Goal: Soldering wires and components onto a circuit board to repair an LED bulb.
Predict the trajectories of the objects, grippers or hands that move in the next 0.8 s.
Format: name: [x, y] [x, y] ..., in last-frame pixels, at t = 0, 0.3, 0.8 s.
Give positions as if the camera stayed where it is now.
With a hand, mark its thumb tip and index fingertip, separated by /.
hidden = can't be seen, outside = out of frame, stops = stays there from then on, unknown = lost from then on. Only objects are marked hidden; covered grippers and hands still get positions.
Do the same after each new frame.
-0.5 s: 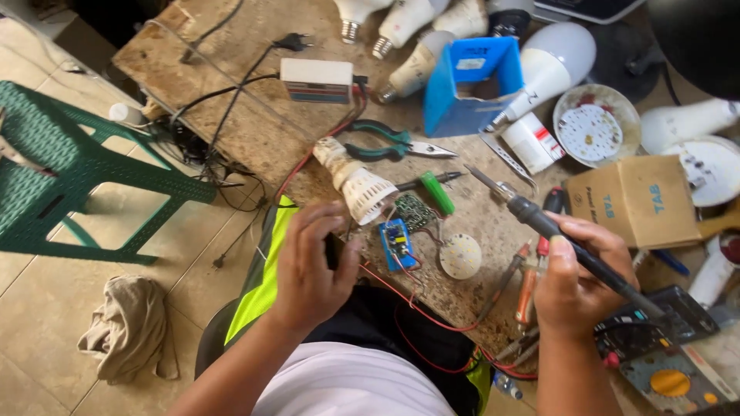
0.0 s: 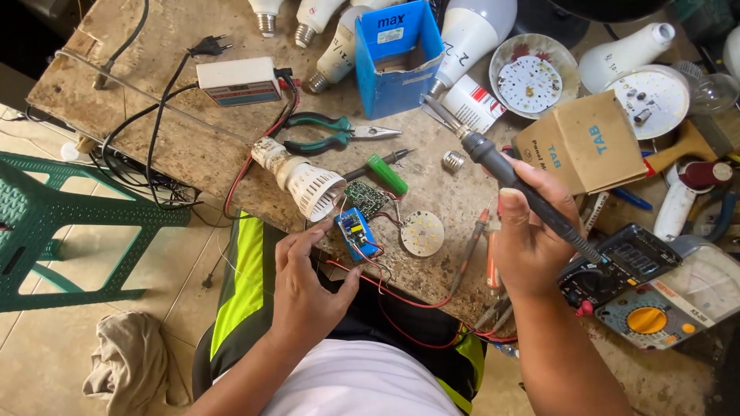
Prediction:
black-handled soldering iron: [512, 180] [497, 189] [490, 188]
right hand: [510, 198]/[522, 172] [491, 201]/[500, 181] [483, 207]/[490, 186]

